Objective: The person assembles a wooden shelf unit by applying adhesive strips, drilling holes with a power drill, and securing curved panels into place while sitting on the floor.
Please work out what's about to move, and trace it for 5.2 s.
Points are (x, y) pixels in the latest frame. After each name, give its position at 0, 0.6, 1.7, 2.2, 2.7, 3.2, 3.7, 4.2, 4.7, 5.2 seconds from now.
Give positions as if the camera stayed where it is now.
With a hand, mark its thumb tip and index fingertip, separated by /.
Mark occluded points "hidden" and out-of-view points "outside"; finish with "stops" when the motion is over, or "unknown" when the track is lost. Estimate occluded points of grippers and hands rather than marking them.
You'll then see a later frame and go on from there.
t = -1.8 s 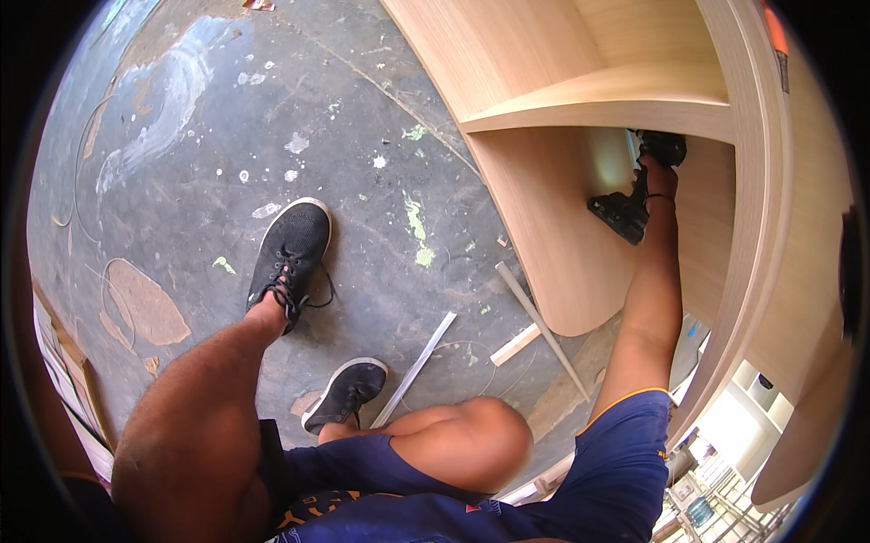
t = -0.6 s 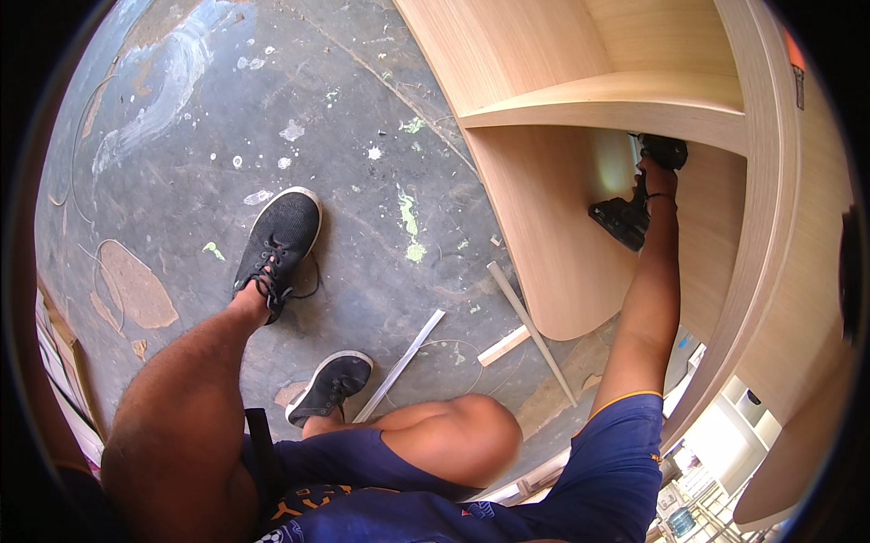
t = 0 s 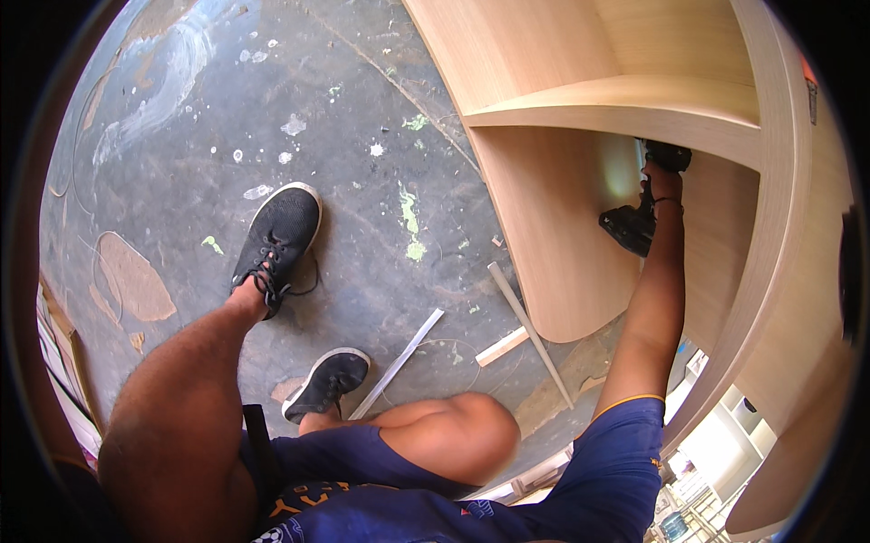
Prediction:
black cordless drill: (648, 193) (654, 185) (654, 183) (654, 193) (620, 234) (425, 332) (270, 165) (255, 74) (266, 59) (245, 51)
white plastic strip: (400, 362) (400, 362) (400, 362) (400, 362) (400, 362) (400, 362) (400, 362) (420, 332) (416, 340) (424, 322)
right hand: (644, 163)/(645, 166) (644, 165)/(645, 167) (644, 167)/(645, 170) (643, 181)/(647, 182) (598, 226)/(620, 221) (412, 339)/(435, 303) (260, 174)/(298, 127) (401, 332)/(425, 331) (401, 351)/(414, 346) (389, 219)/(388, 210)

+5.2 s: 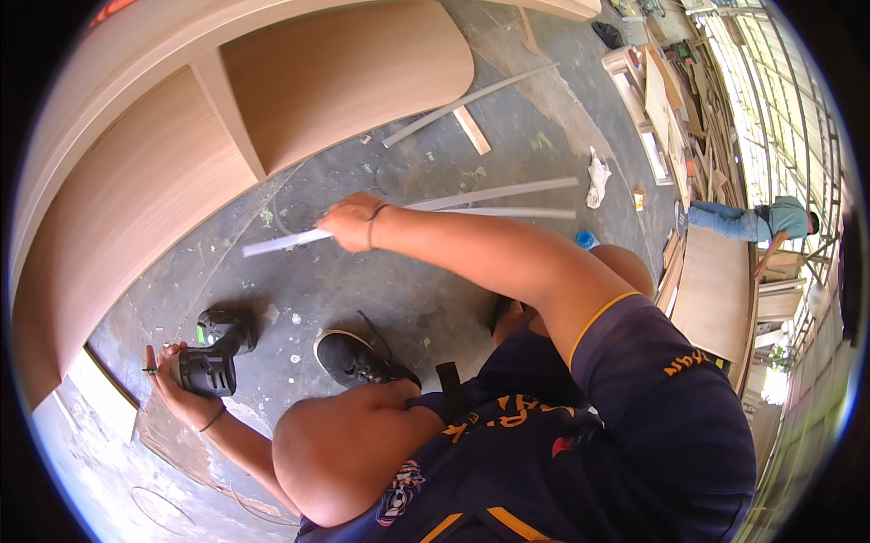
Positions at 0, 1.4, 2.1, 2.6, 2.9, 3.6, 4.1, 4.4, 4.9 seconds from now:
white plastic strip: (421, 208) (225, 234) (313, 236) (366, 190) (326, 221) (338, 61) (274, 23) hidden hidden
white plastic strip: (483, 212) (365, 226) stops
thin curled trim sliver: hidden hidden (178, 222) (217, 184) (264, 175) (264, 161) (249, 245) stops
left hand: (160, 359)/(152, 340) (166, 356)/(125, 368) (143, 304)/(151, 298) (205, 215)/(209, 221) (218, 199)/(223, 213) (282, 177)/(254, 180) (280, 129)/(217, 129) (285, 133)/(214, 134) (289, 135)/(219, 136)
right hand: (340, 234)/(335, 235) (255, 218)/(241, 210) (238, 180)/(237, 178) (287, 209)/(250, 176) (296, 192)/(255, 162) (360, 50)/(336, 54) (283, 9)/(267, 9) (270, 20)/(273, 13) (260, 37)/(253, 22)

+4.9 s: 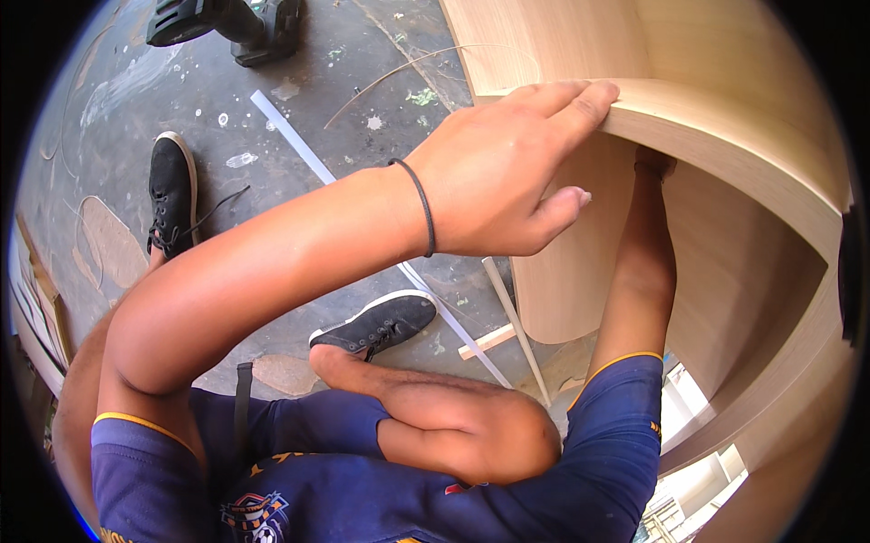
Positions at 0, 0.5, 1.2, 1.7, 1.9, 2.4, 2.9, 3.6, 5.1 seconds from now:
left hand: (565, 190)/(604, 84) (567, 185)/(598, 92) (571, 189)/(602, 90) (569, 192)/(595, 89) (567, 191)/(595, 88) (568, 191)/(601, 91) (550, 174)/(597, 86) (574, 178)/(608, 90) (572, 177)/(608, 90)
right hand: (640, 126)/(658, 123) (640, 128)/(658, 118) (642, 124)/(658, 118) (639, 119)/(657, 113) (635, 119)/(651, 107) (628, 118)/(647, 106) (633, 128)/(655, 131) (649, 230)/(653, 235) (644, 204)/(653, 204)

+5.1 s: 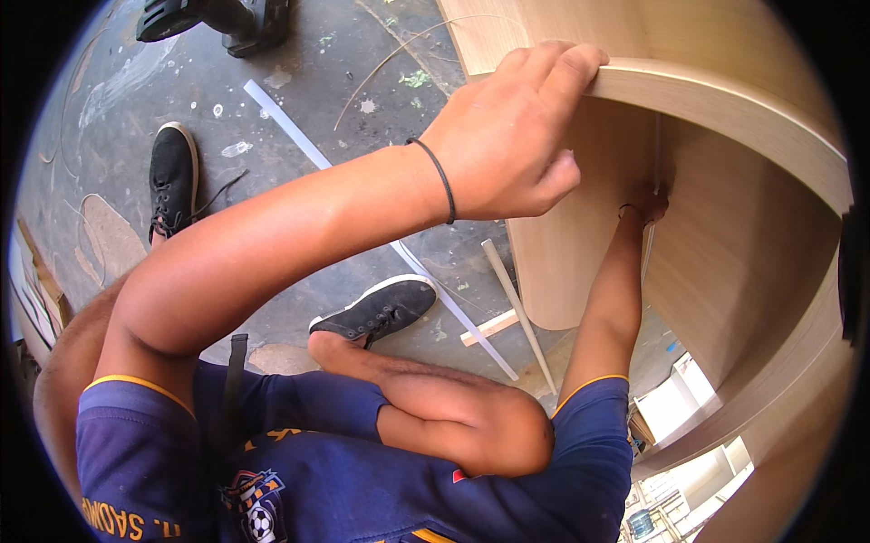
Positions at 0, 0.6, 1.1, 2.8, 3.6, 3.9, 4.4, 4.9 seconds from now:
white plastic strip: (658, 170) (647, 156) (658, 147) (560, 152) (614, 239) (646, 188) (645, 200) (647, 197)
left hand: (559, 148)/(590, 56) (555, 137)/(578, 56) (558, 135)/(579, 51) (572, 230)/(602, 237) (625, 187)/(631, 185) (643, 179)/(647, 172) (629, 240)/(640, 239) (638, 247)/(642, 244)
right hand: (644, 184)/(653, 184) (644, 181)/(649, 181) (656, 175)/(664, 168) (589, 265)/(612, 262) (467, 364)/(478, 373) (455, 359)/(473, 370) (456, 338)/(471, 364) unknown

